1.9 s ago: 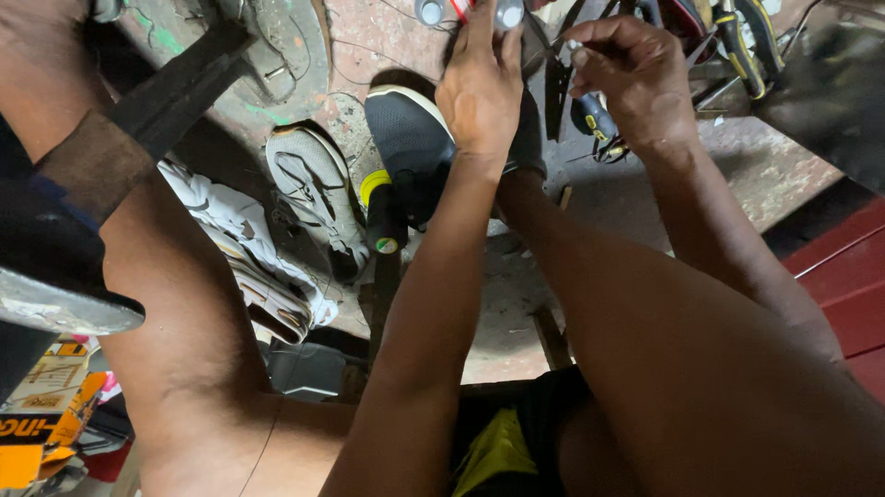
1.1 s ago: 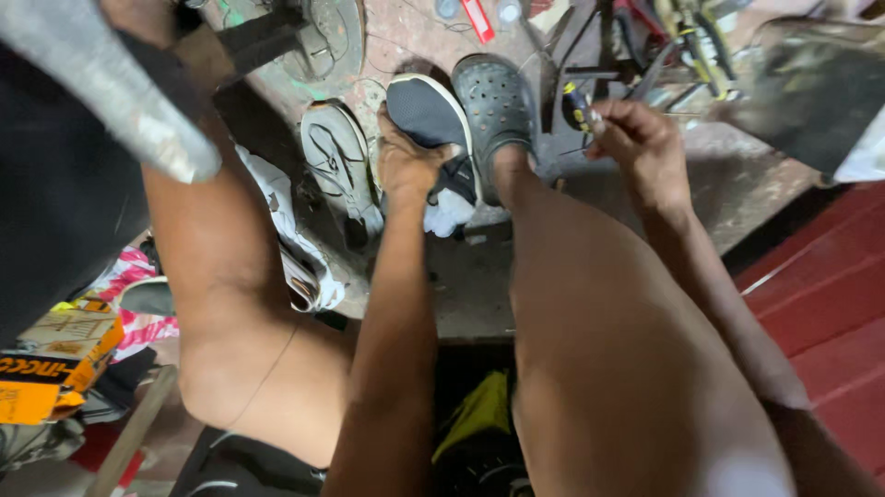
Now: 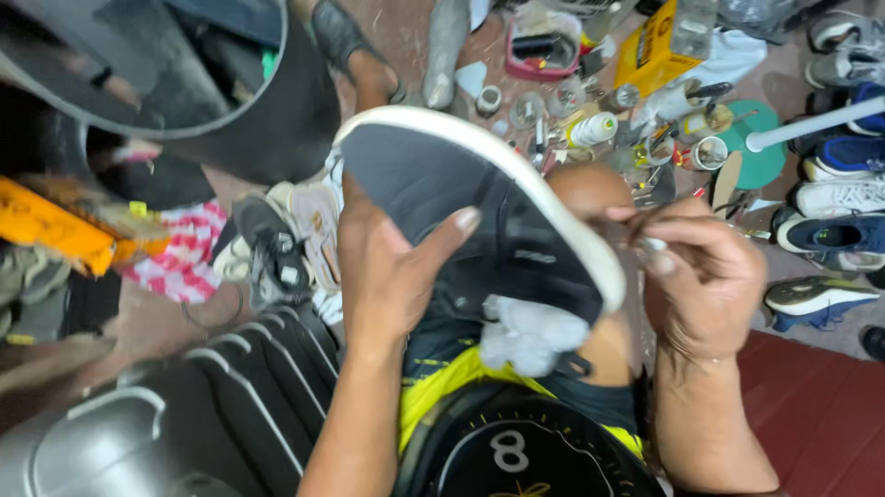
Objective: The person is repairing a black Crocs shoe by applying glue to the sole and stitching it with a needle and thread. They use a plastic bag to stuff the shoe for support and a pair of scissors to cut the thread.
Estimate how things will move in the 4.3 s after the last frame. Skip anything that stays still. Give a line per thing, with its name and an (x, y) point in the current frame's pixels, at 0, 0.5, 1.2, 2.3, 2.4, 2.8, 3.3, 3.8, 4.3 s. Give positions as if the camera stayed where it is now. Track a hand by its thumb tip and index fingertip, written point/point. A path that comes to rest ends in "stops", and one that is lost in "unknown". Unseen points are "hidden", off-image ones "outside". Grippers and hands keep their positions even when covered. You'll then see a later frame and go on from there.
black Crocs shoe stuffed with a plastic bag: (487, 235) (523, 211) (547, 207) (569, 224) (571, 226) (567, 226) (566, 222) (572, 215) (569, 222)
small white wad: (653, 246) (605, 257) (632, 240) (603, 213) (603, 220) (610, 233) (607, 240) (598, 174) (586, 145)
left hand: (466, 225)/(444, 176) (523, 263)/(519, 164) (537, 249)/(574, 209) (568, 274)/(589, 252) (565, 279)/(586, 255) (538, 300)/(596, 257) (542, 298)/(601, 253) (568, 279)/(604, 250) (554, 285)/(597, 256)
right hand: (654, 264)/(647, 249) (604, 259)/(605, 246) (632, 246)/(634, 243) (610, 221)/(611, 213) (615, 228)/(609, 219) (622, 238)/(619, 230) (610, 245)/(618, 236) (606, 176)/(612, 171) (591, 145)/(597, 136)

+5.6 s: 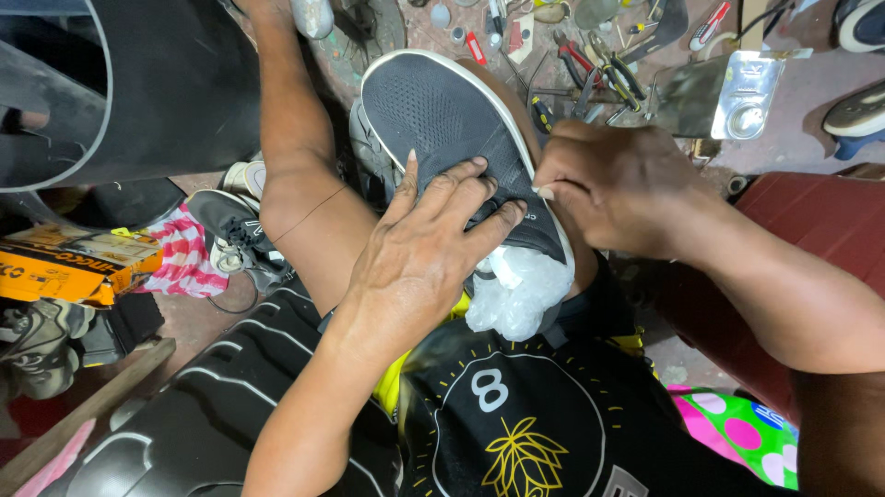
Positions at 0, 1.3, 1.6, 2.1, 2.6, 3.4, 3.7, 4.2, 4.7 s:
black Crocs shoe stuffed with a plastic bag: (467, 182) (524, 226) (527, 224) (513, 219) (506, 216) (455, 189) (449, 186) stops
small white wad: (541, 191) (579, 55) (575, 55) (603, 113) (597, 80) (600, 162) (591, 157) (552, 170) (496, 157)
left hand: (461, 251)/(519, 208) (537, 297)/(474, 193) (504, 265)/(484, 208) (461, 267)/(467, 208) (448, 237)/(462, 192) (495, 225)/(505, 176) (488, 229)/(502, 180) (498, 240)/(512, 195) (498, 237)/(515, 196)
right hand: (551, 185)/(557, 180) (590, 61)/(583, 44) (595, 59)/(593, 44) (627, 110)/(641, 91) (618, 79)/(617, 73) (621, 159)/(628, 145) (617, 158)/(619, 149) (557, 172)/(556, 159) (506, 158)/(512, 149)

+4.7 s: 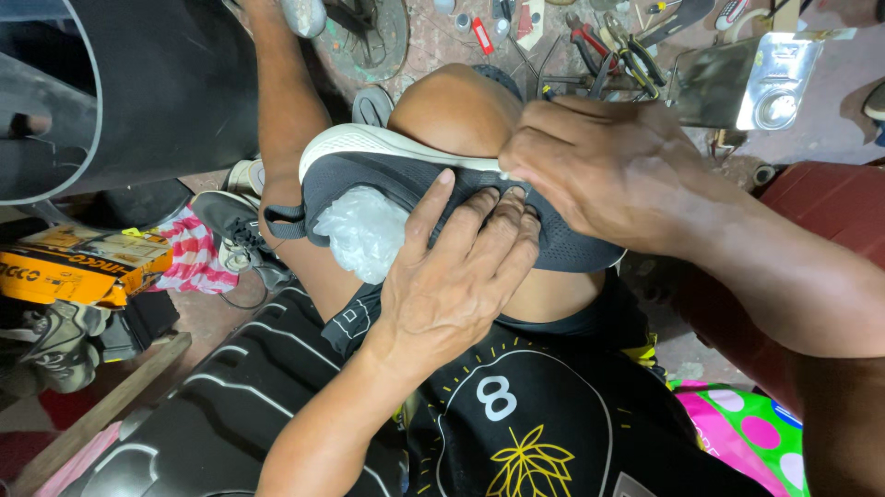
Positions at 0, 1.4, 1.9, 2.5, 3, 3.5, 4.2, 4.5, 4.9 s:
black Crocs shoe stuffed with a plastic bag: (449, 204) (459, 210) (468, 223) (453, 203) (467, 214) (332, 225) (290, 257) (115, 279) (229, 220)
small white wad: (507, 175) (502, 154) (532, 174) (524, 183) (633, 157) (509, 257) (408, 270) (420, 260) (460, 240)
left hand: (509, 260)/(528, 217) (519, 245)/(530, 226) (516, 253)/(531, 242) (517, 258)/(530, 221) (504, 261)/(526, 218) (329, 245)/(300, 218) (233, 273)/(239, 264) (123, 294)/(76, 301) (219, 217)/(185, 216)
right hand: (518, 176)/(525, 167) (508, 155)/(516, 139) (541, 174)/(535, 155) (538, 188)/(529, 172) (651, 155)/(655, 140) (516, 253)/(521, 253) (403, 262)/(406, 255) (423, 259)/(410, 247) (460, 238)/(454, 231)

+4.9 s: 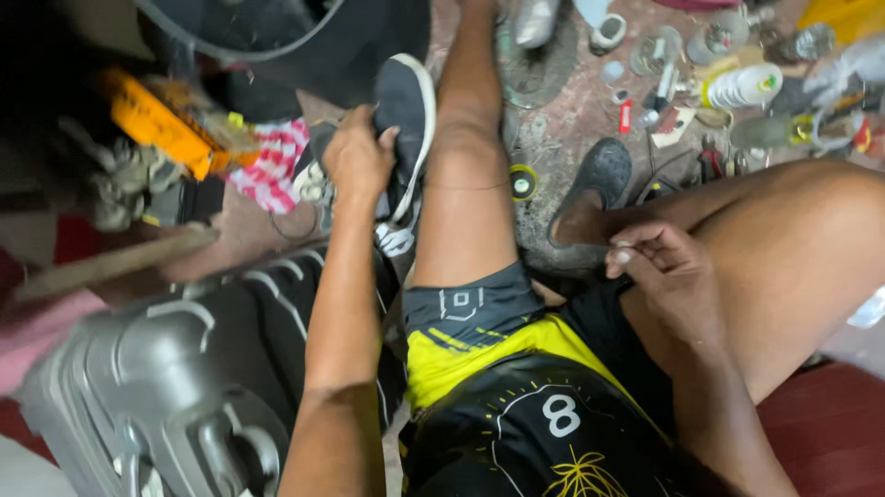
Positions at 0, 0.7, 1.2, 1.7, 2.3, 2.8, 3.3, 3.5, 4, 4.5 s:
black Crocs shoe stuffed with a plastic bag: (401, 135) outside outside hidden hidden hidden hidden hidden hidden hidden
black Crocs shoe with pale insole: hidden hidden hidden hidden hidden (309, 206) (309, 206) (309, 206) (353, 176) (357, 175)
small white wad: (618, 253) (613, 241) (629, 240) (629, 237) (598, 255) (607, 230) (612, 234) (615, 234) (618, 248) (609, 245)
dark gray New Balance sneaker: (360, 167) (360, 167) (360, 167) (360, 167) (360, 167) (360, 167) (360, 167) (370, 198) (404, 212) (406, 214)
left hand: (396, 128)/(371, 111) outside outside outside (319, 194)/(320, 185) (427, 246)/(419, 251) (424, 242)/(423, 255) (360, 210)/(347, 211) (348, 188)/(335, 183) (358, 183)/(338, 192)
right hand: (619, 251)/(618, 242) (615, 252)/(607, 239) (631, 247)/(624, 238) (634, 244)/(625, 235) (603, 255)/(594, 246) (605, 234)/(602, 224) (610, 235)/(608, 226) (612, 237)/(611, 227) (621, 248)/(614, 238) (611, 253)/(607, 239)

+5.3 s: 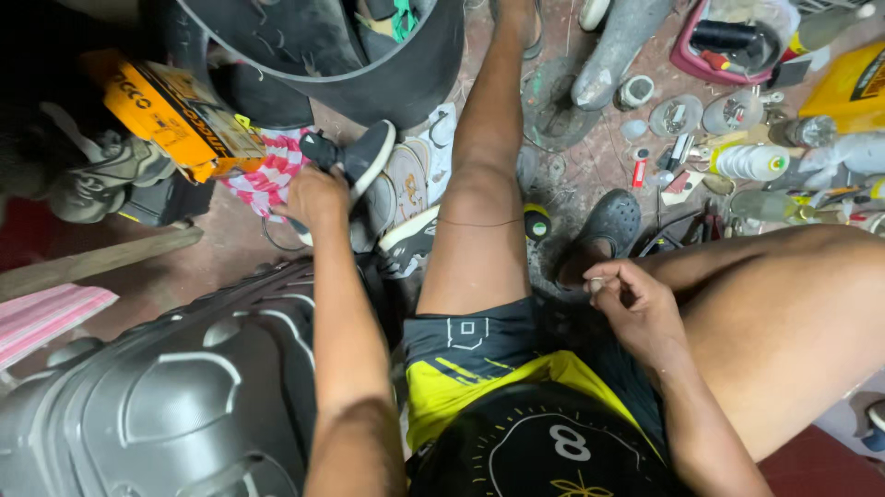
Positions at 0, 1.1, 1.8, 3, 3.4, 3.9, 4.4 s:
black Crocs shoe with pale insole: (346, 168) (527, 310) (505, 299) (583, 358) (607, 358) (604, 342) (615, 338)
left hand: (336, 171)/(317, 173) (501, 312)/(469, 296) (479, 304)/(453, 307) (522, 327)/(466, 257) (543, 325)/(484, 258) (544, 319)/(492, 262) (540, 318)/(492, 246)
right hand: (596, 289)/(587, 276) (559, 294)/(551, 294) (525, 283)/(529, 276) (560, 310)/(557, 295) (575, 310)/(555, 270) (566, 305)/(557, 260) (571, 306)/(564, 276)

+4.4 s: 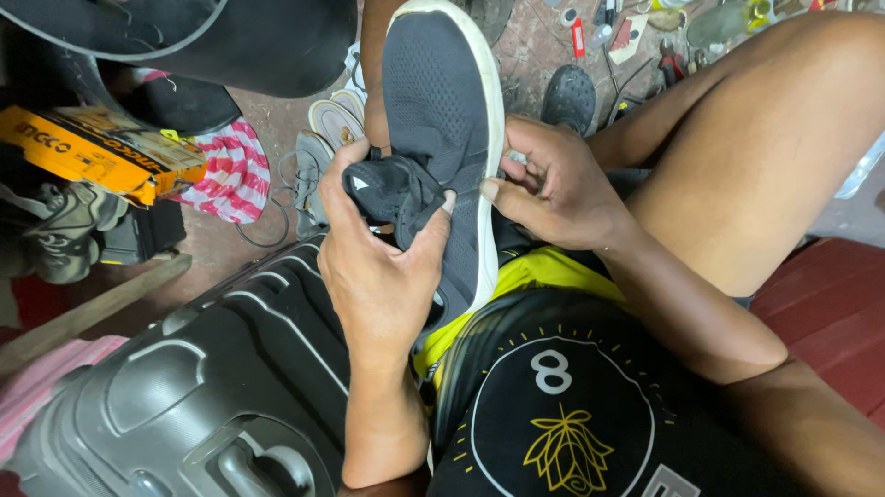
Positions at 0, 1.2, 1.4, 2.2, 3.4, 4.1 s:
black Crocs shoe with pale insole: (436, 163) (431, 152) (445, 175) (452, 199) (426, 125) (420, 125)
small white wad: (516, 159) hidden hidden hidden (543, 152) hidden
left hand: (446, 204)/(358, 142) (423, 217)/(411, 166) (434, 210)/(426, 186) (470, 246)/(475, 228) (442, 162)/(368, 120) (433, 153)/(365, 112)
right hand: (489, 187)/(473, 159) (578, 120)/(553, 131) (649, 84)/(553, 120) (554, 103)/(486, 159) (538, 159)/(509, 164) (512, 182)/(505, 188)

